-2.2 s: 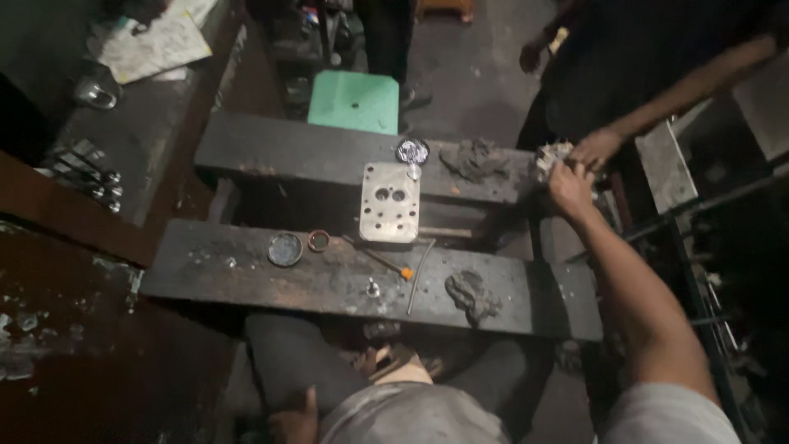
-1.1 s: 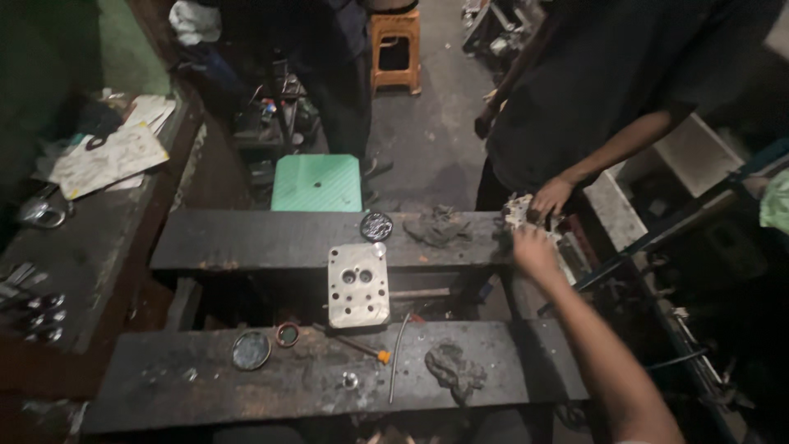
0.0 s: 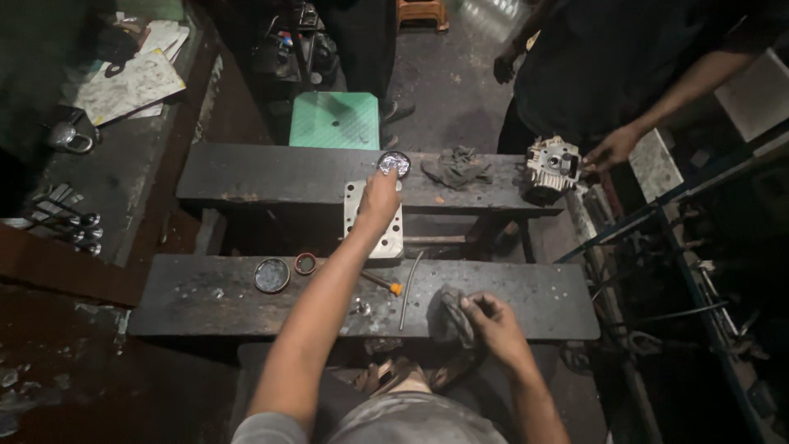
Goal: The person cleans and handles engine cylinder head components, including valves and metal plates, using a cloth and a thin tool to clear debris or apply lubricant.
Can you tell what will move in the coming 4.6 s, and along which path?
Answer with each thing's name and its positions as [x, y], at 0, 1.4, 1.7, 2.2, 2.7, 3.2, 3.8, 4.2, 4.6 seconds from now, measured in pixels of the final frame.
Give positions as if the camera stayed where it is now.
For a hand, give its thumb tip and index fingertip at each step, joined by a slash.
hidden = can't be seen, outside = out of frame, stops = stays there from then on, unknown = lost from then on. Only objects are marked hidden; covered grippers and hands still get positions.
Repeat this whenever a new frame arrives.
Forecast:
dirty grey rag: [454, 317] [369, 349] [383, 376] [380, 368] [370, 331] [384, 366] [397, 342] [457, 304] [457, 295]
steel engine valve: [390, 173] [366, 337] [379, 328] [347, 323] [392, 379] [380, 346] [370, 353] [334, 318] [339, 317]
left hand: [394, 190]/[394, 177] [366, 340]/[325, 315] [375, 341]/[384, 329] [347, 315]/[352, 319] [401, 368]/[409, 360] [377, 349]/[369, 329] [361, 347]/[354, 335] [331, 320]/[327, 309] [338, 321]/[324, 302]
right hand: [467, 303]/[464, 308] [398, 360]/[392, 336] [397, 354]/[387, 352] [402, 358]/[394, 356] [421, 350]/[398, 334] [423, 361]/[414, 333] [426, 337]/[430, 311] [465, 308]/[470, 295] [513, 231]/[530, 203]

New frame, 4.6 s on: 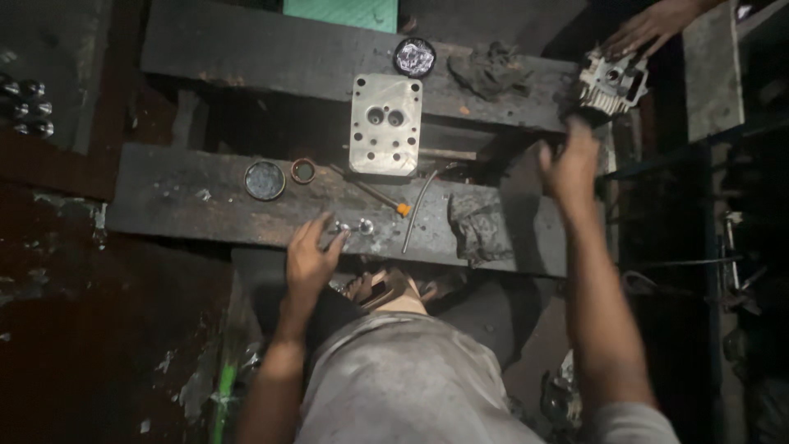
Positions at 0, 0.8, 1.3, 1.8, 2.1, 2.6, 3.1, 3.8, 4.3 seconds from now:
finned aluminium cylinder head: [613, 83] [564, 182] [556, 225] [553, 232] stops
left hand: [344, 234]/[329, 213] [332, 265]/[312, 243] [347, 273]/[333, 251] [307, 288]/[278, 284] [300, 288]/[276, 285] stops
right hand: [542, 152]/[570, 121] [554, 225]/[569, 172] [540, 278]/[545, 234] [382, 200]/[350, 178] [358, 191]/[323, 172] [345, 188]/[311, 170] [391, 149]/[383, 124] [384, 140]/[380, 120] [341, 172]/[326, 158]

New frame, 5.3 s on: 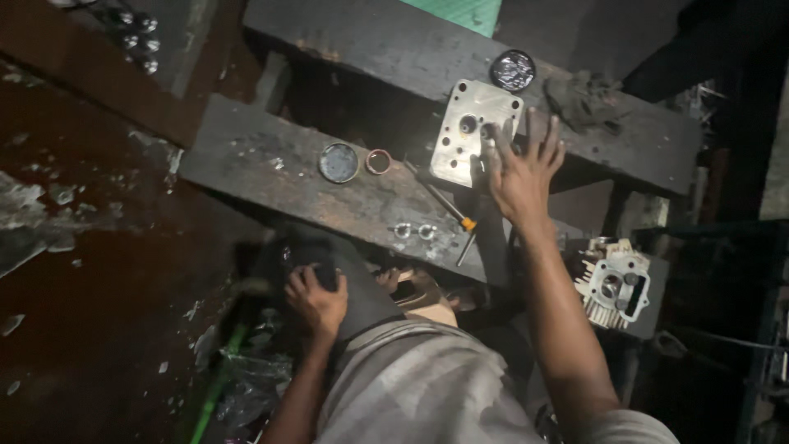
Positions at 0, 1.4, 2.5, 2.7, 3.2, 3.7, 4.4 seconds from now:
steel engine valve: [402, 231] [402, 231] [402, 221] [403, 235] [452, 282] [477, 287] [543, 279]
steel engine valve: [427, 232] [427, 232] [427, 232] [427, 232] [427, 232] [427, 232] [454, 239]
left hand: [338, 272]/[317, 265] [376, 255]/[361, 238] [428, 228]/[422, 207] [422, 219]/[426, 202] [473, 340]/[479, 311] [465, 356]/[474, 341] [442, 244]/[444, 231]
right hand: [487, 156]/[489, 126] [530, 207]/[546, 190] [505, 272]/[509, 248] [473, 267]/[470, 252] [483, 298]/[452, 278] [501, 302]/[492, 263] [561, 286]/[575, 260]

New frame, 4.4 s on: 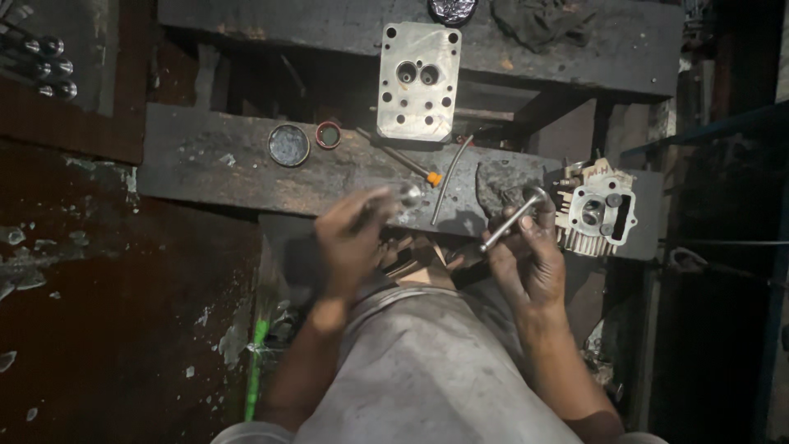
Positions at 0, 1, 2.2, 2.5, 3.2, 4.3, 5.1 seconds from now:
steel engine valve: [513, 220] [462, 239] [444, 235] [421, 222] [342, 113] [433, 73] [450, 67]
steel engine valve: [408, 197] [325, 237] [307, 252] [291, 247] [329, 253] stops
left hand: [391, 204]/[389, 190] [315, 242]/[309, 226] [297, 259]/[287, 244] [281, 253]/[270, 246] [317, 259]/[313, 254] stops
right hand: [524, 223]/[537, 193] [476, 235]/[474, 192] [433, 247]/[457, 217] [417, 228]/[433, 206] [349, 132]/[341, 111] [435, 97]/[441, 73] [459, 105]/[449, 73]

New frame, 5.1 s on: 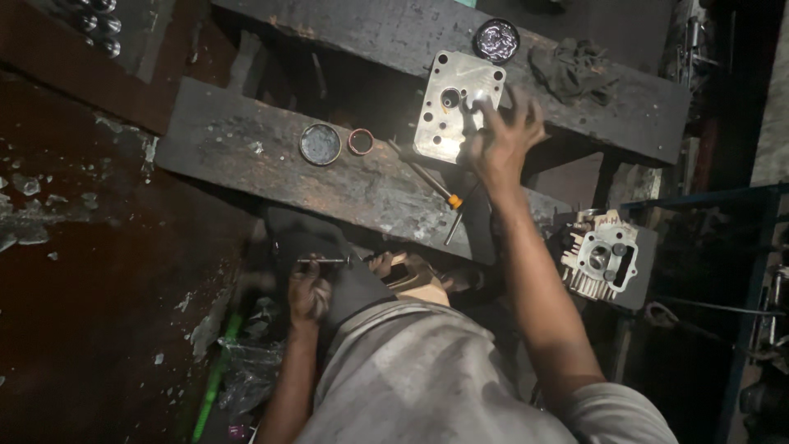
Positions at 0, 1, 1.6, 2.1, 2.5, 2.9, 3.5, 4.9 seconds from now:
steel engine valve: [323, 260] [370, 124] [398, 113] [472, 86] [456, 96] [451, 95] [457, 103] [457, 103]
metal rod with orange cap: [427, 176] [427, 176] [427, 176] [427, 176] [427, 176] [427, 176] [427, 176] [390, 183]
left hand: [315, 263]/[311, 258] [309, 253]/[302, 246] [303, 250]/[298, 242] [306, 248]/[300, 240] [305, 248]/[300, 241] [306, 249]/[300, 241] [353, 236]/[344, 225] [384, 233]/[373, 212]
right hand: [482, 138]/[479, 107] [380, 138]/[377, 109] [404, 124]/[406, 96] [478, 94]/[492, 67] [457, 102]/[460, 69] [461, 118]/[478, 62] [504, 195]/[521, 164] [490, 273]/[499, 231]

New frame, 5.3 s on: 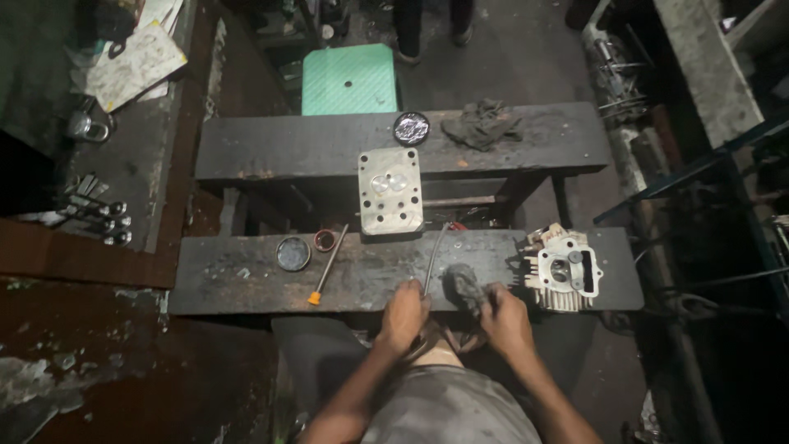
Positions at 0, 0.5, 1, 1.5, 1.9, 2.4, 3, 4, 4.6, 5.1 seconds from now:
dirty grey rag: [466, 289] [453, 304] [463, 279] [470, 275] [557, 245] [439, 299] [474, 271] [403, 335] [583, 288] [613, 279]
thin curved grey tube: [433, 259] [475, 258] [446, 314] [443, 296] [426, 300] [463, 264] [416, 268] hidden [392, 308] hidden
left hand: [429, 298]/[419, 290] [432, 323]/[431, 301] [430, 322]/[430, 320] [428, 309]/[428, 299] [421, 319]/[433, 325] [431, 315]/[434, 312] [426, 315]/[435, 329] [409, 308]/[402, 303] [393, 265]/[396, 255] [538, 289]/[523, 277]
right hand: [485, 301]/[488, 294] [452, 294]/[451, 283] [478, 257]/[470, 249] [485, 258]/[477, 255] [557, 246]/[548, 239] [445, 300]/[438, 294] [491, 267]/[475, 256] [414, 333]/[419, 340] [567, 290]/[563, 287] [595, 275]/[602, 285]

